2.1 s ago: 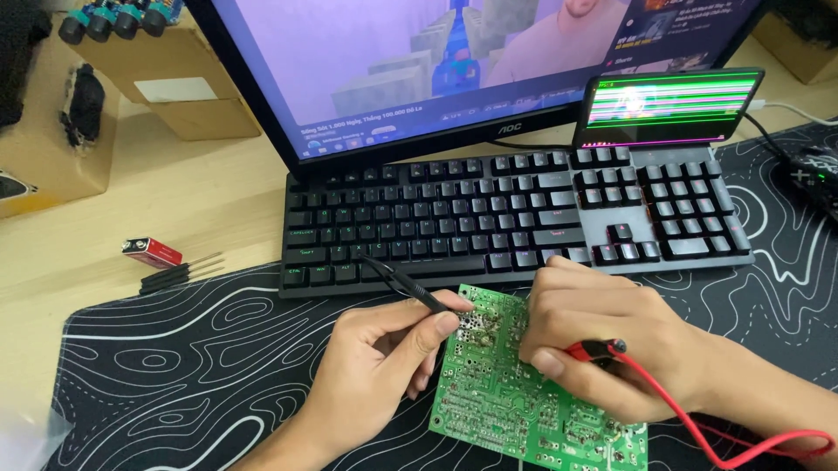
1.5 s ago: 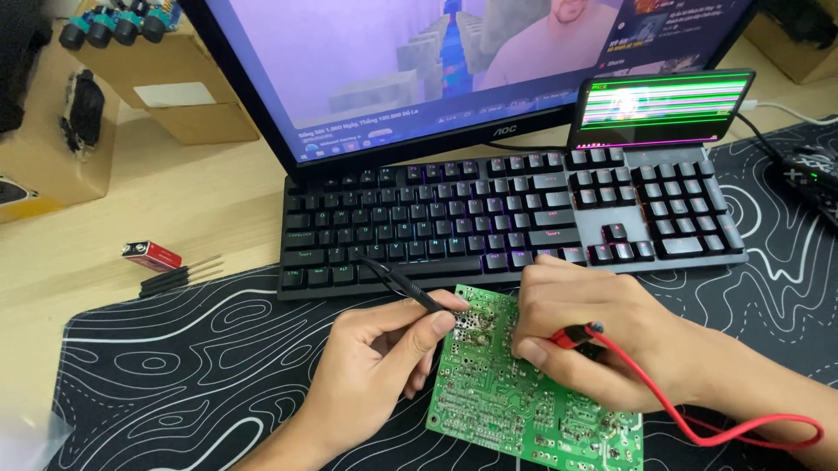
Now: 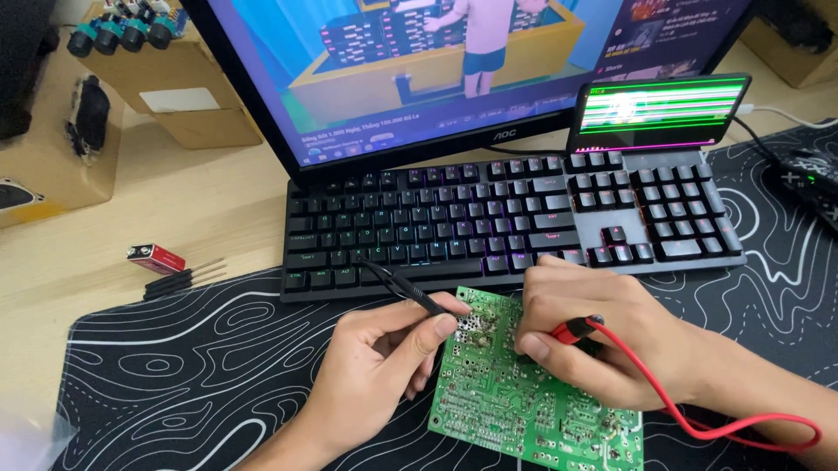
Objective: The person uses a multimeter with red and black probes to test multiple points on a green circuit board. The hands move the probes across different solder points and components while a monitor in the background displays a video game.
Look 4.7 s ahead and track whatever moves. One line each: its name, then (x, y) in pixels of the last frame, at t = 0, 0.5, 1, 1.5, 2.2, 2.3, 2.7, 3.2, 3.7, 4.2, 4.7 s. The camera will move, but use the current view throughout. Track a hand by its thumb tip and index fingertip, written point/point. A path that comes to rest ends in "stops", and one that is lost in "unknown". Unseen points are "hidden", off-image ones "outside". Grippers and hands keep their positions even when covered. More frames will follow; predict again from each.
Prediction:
black multimeter probe: (416, 294) (416, 293) (413, 293) (414, 293) (414, 291) (414, 291) (415, 291) (418, 294) (420, 293) (417, 298) (424, 311)
red multimeter probe: (568, 332) (573, 319) (570, 294) (565, 298) (570, 282) (568, 285) (565, 284) (559, 299) (553, 268) (550, 255) (543, 297)
green circuit board: (537, 387) (537, 387) (537, 387) (537, 387) (537, 387) (537, 387) (537, 387) (537, 387) (537, 387) (537, 387) (524, 435)
left hand: (446, 322)/(471, 314) (447, 321)/(470, 313) (443, 319)/(469, 314) (445, 320)/(468, 315) (445, 321)/(470, 316) (445, 321)/(470, 316) (446, 320)/(471, 313) (445, 320)/(467, 314) (446, 322)/(468, 318) (446, 327)/(467, 325) (458, 347)/(475, 334)
right hand: (527, 339)/(533, 356) (533, 327)/(520, 343) (532, 295)/(530, 319) (531, 298)/(526, 321) (535, 279)/(529, 302) (535, 282)/(529, 305) (530, 283)/(528, 304) (522, 297)/(536, 319) (519, 274)/(523, 303) (513, 267)/(534, 296) (509, 306)/(515, 322)

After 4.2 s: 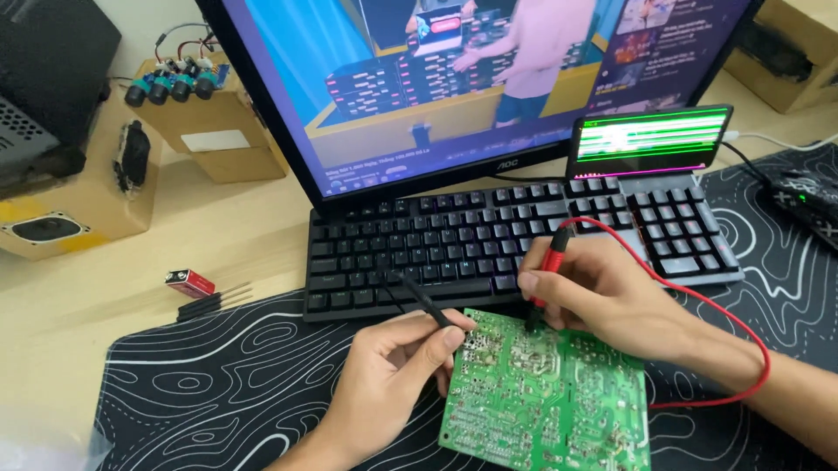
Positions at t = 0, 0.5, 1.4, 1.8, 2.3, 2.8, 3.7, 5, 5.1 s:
black multimeter probe: (429, 307) (437, 318) (432, 318) (434, 320) (438, 316) (436, 317) (440, 318) (447, 337) (441, 337)
red multimeter probe: (551, 266) (546, 303) (554, 301) (554, 299) (547, 320) (534, 326) (507, 326) (485, 338) (479, 344)
green circuit board: (543, 398) (533, 431) (525, 419) (523, 413) (523, 404) (506, 401) stops
left hand: (457, 334)/(477, 333) (468, 351)/(484, 340) (459, 344)/(478, 333) (461, 345)/(480, 335) (463, 338)/(482, 331) (461, 335)/(485, 322) (456, 341)/(477, 313) (455, 352)/(467, 339) (455, 352)/(469, 340)
right hand: (518, 277)/(539, 305) (515, 313)/(521, 328) (527, 314)/(510, 326) (527, 314)/(510, 326) (517, 333)/(502, 330) (504, 343)/(491, 333) (481, 348)/(477, 332) (476, 355)/(470, 345) (474, 359)/(463, 343)

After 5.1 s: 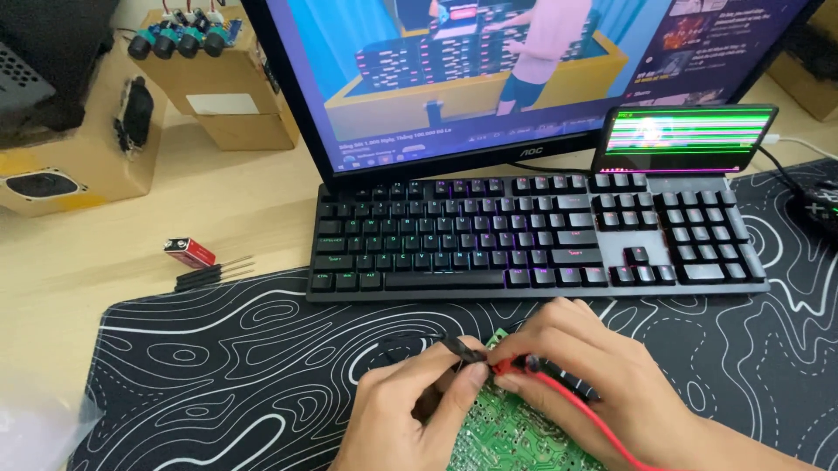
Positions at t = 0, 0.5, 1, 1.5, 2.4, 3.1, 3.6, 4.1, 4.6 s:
black multimeter probe: (462, 351) (467, 347) (465, 343) (426, 310) (433, 316) (448, 356) (445, 340) (451, 347) (446, 340)
red multimeter probe: (508, 365) (511, 353) (524, 351) (593, 354) (609, 416) (639, 329) (637, 334) (623, 351) (598, 390)
green circuit board: (526, 434) (526, 434) (526, 434) (530, 414) (519, 413) (569, 384) (580, 388) (570, 397) (570, 397)
left hand: (478, 371)/(492, 355) (479, 364)/(470, 397) (478, 359)/(473, 389) (451, 336)/(459, 358) (455, 339)/(472, 338) (473, 383)/(476, 376) (466, 361)/(464, 398) (474, 369)/(494, 356) (466, 363)/(484, 368)
right hand: (502, 382)/(489, 362) (506, 371)/(506, 366) (511, 373)/(504, 360) (558, 378)/(554, 371) (576, 412)/(580, 426) (599, 331)/(609, 340) (603, 377)/(657, 349) (601, 363)/(584, 356) (572, 400)/(568, 394)

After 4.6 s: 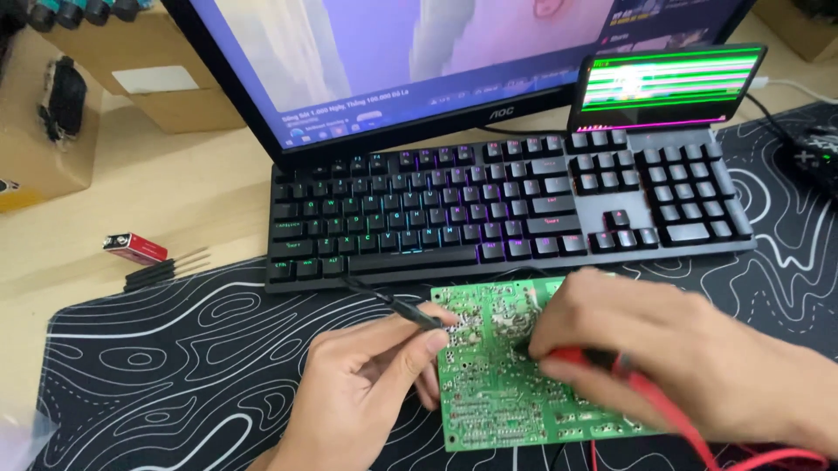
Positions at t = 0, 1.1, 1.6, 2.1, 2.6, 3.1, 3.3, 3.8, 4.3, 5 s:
black multimeter probe: (415, 315) (432, 321) (406, 299) (417, 245) (412, 252) (375, 261) (411, 313) (418, 319) (423, 322) (425, 303)
red multimeter probe: (574, 357) (551, 339) (545, 342) (553, 346) (549, 357) stops
left hand: (438, 338)/(458, 342) (449, 339)/(460, 334) (444, 339)/(458, 304) (403, 275)/(409, 342) (386, 272)/(377, 236) (342, 283)/(346, 254) (393, 318)/(407, 302) (404, 326)/(417, 299) (412, 329)/(423, 312) (453, 327)/(460, 320)
right hand: (547, 370)/(543, 363) (527, 366)/(526, 347) (538, 367)/(523, 345) (542, 370)/(527, 352) (537, 375)/(525, 363) (538, 377)/(529, 364) (537, 377)/(528, 364) (536, 375)/(521, 360) stops

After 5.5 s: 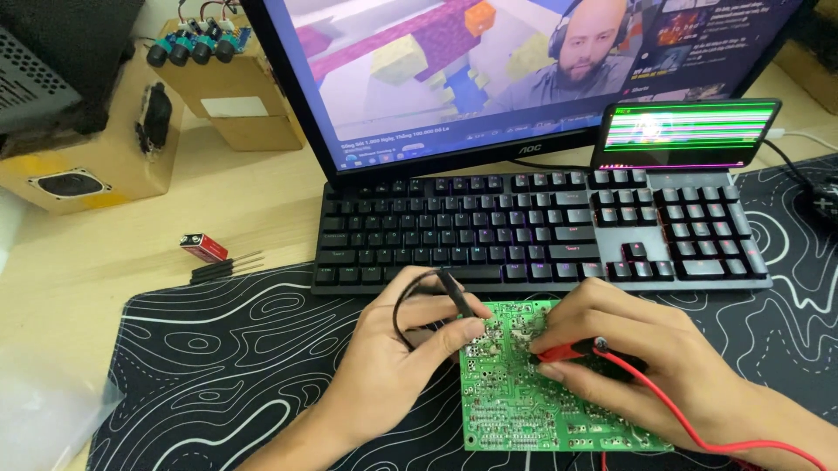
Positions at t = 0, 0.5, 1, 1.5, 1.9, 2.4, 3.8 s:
black multimeter probe: (457, 296) (455, 299) (470, 318) (470, 332) (478, 322) (464, 305) (473, 322)
left hand: (477, 324)/(493, 322) (478, 324)/(494, 328) (486, 338)/(499, 333) (487, 340)/(500, 331) (490, 339)/(500, 330) (487, 331)/(495, 335) (494, 339)/(497, 335)
right hand: (548, 374)/(535, 357) (548, 375)/(536, 360) (548, 378)/(538, 363) (546, 379)/(540, 362) (545, 377)/(541, 360) (545, 376)/(548, 374) (546, 377)/(552, 377)

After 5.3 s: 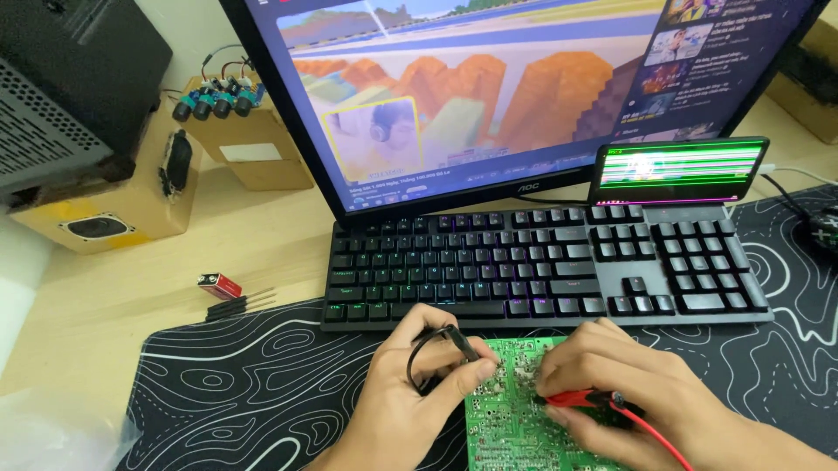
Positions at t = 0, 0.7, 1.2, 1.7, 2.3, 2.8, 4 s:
black multimeter probe: (462, 344) (456, 338) (467, 348) (465, 342) (470, 341) (481, 341) (446, 334)
red multimeter probe: (571, 398) (571, 398) (572, 395) (571, 394) (569, 391) (568, 391) (569, 379)
left hand: (490, 362)/(496, 372) (484, 359)/(494, 370) (487, 366)/(499, 376) (484, 363)/(496, 369) (488, 365)/(500, 368) (492, 367)/(504, 367) (474, 361)/(488, 358)

